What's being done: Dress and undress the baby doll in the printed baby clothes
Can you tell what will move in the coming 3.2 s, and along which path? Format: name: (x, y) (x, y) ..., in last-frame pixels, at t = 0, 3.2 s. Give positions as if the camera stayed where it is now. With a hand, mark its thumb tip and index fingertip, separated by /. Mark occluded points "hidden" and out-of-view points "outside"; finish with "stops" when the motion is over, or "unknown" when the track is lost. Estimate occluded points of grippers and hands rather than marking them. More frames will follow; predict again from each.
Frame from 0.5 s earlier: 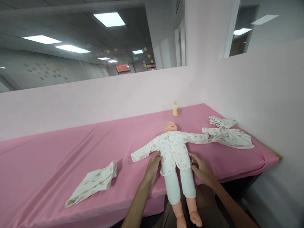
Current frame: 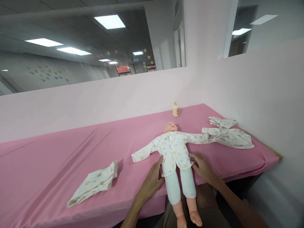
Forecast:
baby doll in printed shirt: (176, 161) (175, 154)
right hand: (194, 163)/(188, 156) (187, 143)/(185, 145)

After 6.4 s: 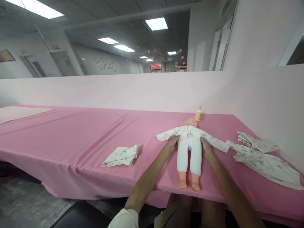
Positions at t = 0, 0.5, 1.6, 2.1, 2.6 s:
white printed baby pants: (123, 156) (120, 155) (197, 202) (196, 210) (198, 187)
left hand: (180, 135)/(180, 138) (129, 157)/(129, 158) (161, 187)/(142, 163) (175, 166)/(171, 167) (203, 138)/(190, 141)

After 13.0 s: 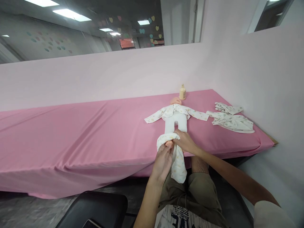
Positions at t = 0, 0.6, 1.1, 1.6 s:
left hand: (171, 145)/(171, 142) (164, 140)/(163, 135) (162, 138)/(160, 133) (174, 135)/(173, 134)
right hand: (176, 138)/(173, 137) (171, 134)/(173, 129) (184, 167)/(185, 166) (187, 160)/(184, 161)

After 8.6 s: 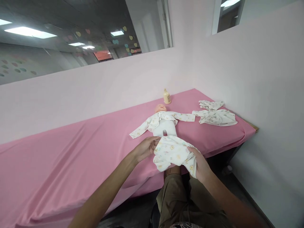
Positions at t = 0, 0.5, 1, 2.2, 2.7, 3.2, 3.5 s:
white printed baby pants: (174, 154) (171, 159) (170, 161) (173, 163) (175, 159) (177, 157) (176, 155)
left hand: (163, 138)/(164, 145) (169, 147)/(163, 156) (179, 138)/(173, 135) (177, 134)/(173, 132) (180, 141)/(168, 129) (187, 165)/(182, 146) (180, 161)/(182, 148)
right hand: (185, 147)/(181, 143) (170, 146)/(169, 143) (168, 154)/(169, 146) (177, 151)/(176, 151) (182, 150)/(180, 147) (181, 142)/(176, 145) (180, 142)/(176, 144)

